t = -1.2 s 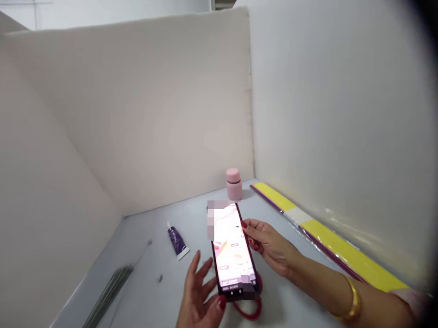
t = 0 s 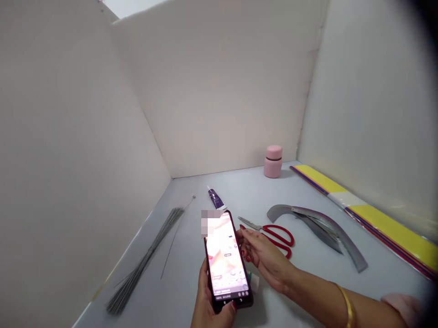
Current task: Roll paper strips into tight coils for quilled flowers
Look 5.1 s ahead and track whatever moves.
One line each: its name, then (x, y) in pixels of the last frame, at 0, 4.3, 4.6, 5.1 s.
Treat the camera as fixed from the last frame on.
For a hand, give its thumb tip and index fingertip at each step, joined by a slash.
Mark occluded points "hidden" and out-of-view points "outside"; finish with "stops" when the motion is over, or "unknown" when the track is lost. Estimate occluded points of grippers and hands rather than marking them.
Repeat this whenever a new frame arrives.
purple glue tube: (216, 200) (215, 200) (198, 205) (157, 219)
right hand: (240, 228)/(235, 237) (214, 196)/(215, 195) (194, 204)/(195, 204) (148, 221)/(150, 221)

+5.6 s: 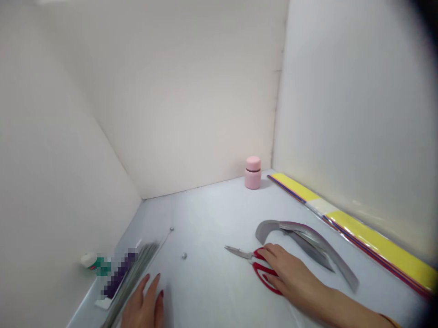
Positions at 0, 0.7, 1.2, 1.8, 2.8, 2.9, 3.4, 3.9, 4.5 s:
red-handled scissors: (256, 260) (259, 273) (263, 276) (270, 280) stops
bundle of purple patterned paper strips: (311, 233) (305, 226) (322, 246) (263, 256) (276, 250) (280, 250) (270, 245) (266, 240) (266, 240)
small gray paper coil: (184, 256) (184, 256) (184, 256) (187, 251) (198, 242) (205, 247) (218, 263) (234, 273) (234, 272)
right hand: (266, 273)/(252, 260) (306, 231)/(296, 219) (289, 225)/(288, 223) (247, 249)/(248, 246) (258, 244)/(257, 241) (261, 242)/(258, 240) (253, 247)/(248, 243) (234, 253)/(239, 279) (233, 259)/(238, 276)

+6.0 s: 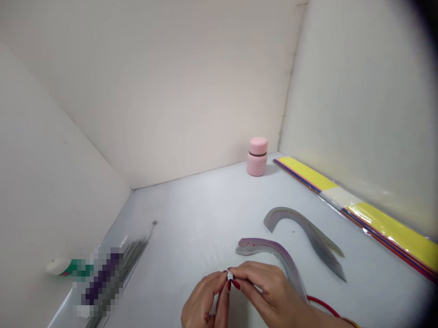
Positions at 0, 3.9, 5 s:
bundle of purple patterned paper strips: (277, 250) (277, 250) (284, 274)
small gray paper coil: (230, 275) (228, 276) (187, 232)
right hand: (237, 280)/(225, 282) (241, 284)/(229, 286) (258, 251)/(261, 253)

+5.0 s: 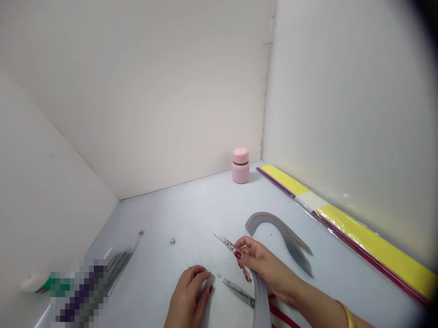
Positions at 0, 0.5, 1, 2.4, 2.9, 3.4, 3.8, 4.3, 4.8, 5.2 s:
bundle of purple patterned paper strips: (255, 273) (270, 287) (261, 290) (227, 312) (225, 312) (217, 313) (242, 282) (230, 279) (227, 275) (223, 275)
left hand: (207, 286)/(210, 278) (216, 281)/(219, 291) (207, 302)/(204, 293) (216, 284)/(216, 278) (216, 285)/(216, 280) (207, 281)/(205, 270) (213, 289)/(216, 280) (235, 305)/(230, 317) (235, 303)/(233, 310) (229, 306)/(224, 315)
right hand: (234, 254)/(237, 255) (236, 254)/(238, 250) (235, 276)/(236, 263) (233, 301)/(233, 313) (228, 300)/(236, 303) (225, 307)/outside (238, 289)/(234, 274) (230, 299)/(225, 276) (235, 305)/(233, 290) (232, 302)/(231, 294)

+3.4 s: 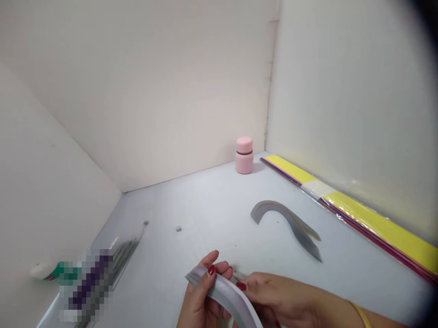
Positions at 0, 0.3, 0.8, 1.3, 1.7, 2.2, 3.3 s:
bundle of purple patterned paper strips: (229, 293) (256, 260) (241, 261) (236, 258) (233, 259) (232, 259) (227, 263)
left hand: (217, 264)/(213, 255) (223, 271)/(225, 265) (246, 287)/(241, 299) (245, 286)/(243, 293) (239, 289)/(234, 297) (230, 274)/(228, 278) (228, 280)/(226, 287)
right hand: (237, 287)/(242, 313) (251, 269)/(245, 256) (241, 281)/(235, 259) (246, 287)/(243, 273) (242, 285)/(241, 278) (244, 287)/(235, 278) (241, 289)/(236, 294)

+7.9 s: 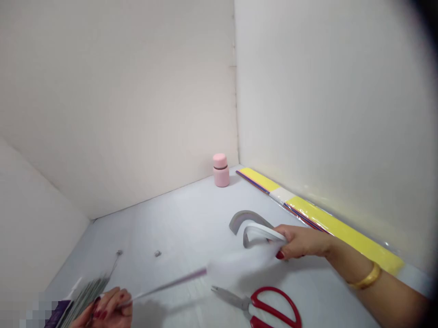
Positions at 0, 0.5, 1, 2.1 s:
bundle of purple patterned paper strips: (264, 237) (253, 195) (263, 207) (261, 208)
bundle of gray paper strips: (252, 217) (252, 217) (249, 214) (264, 218)
single purple patterned paper strip: hidden hidden outside (209, 297)
right hand: (281, 258)/(279, 252) (266, 215)/(270, 213) (272, 214)/(269, 206) (198, 289)/(214, 290)

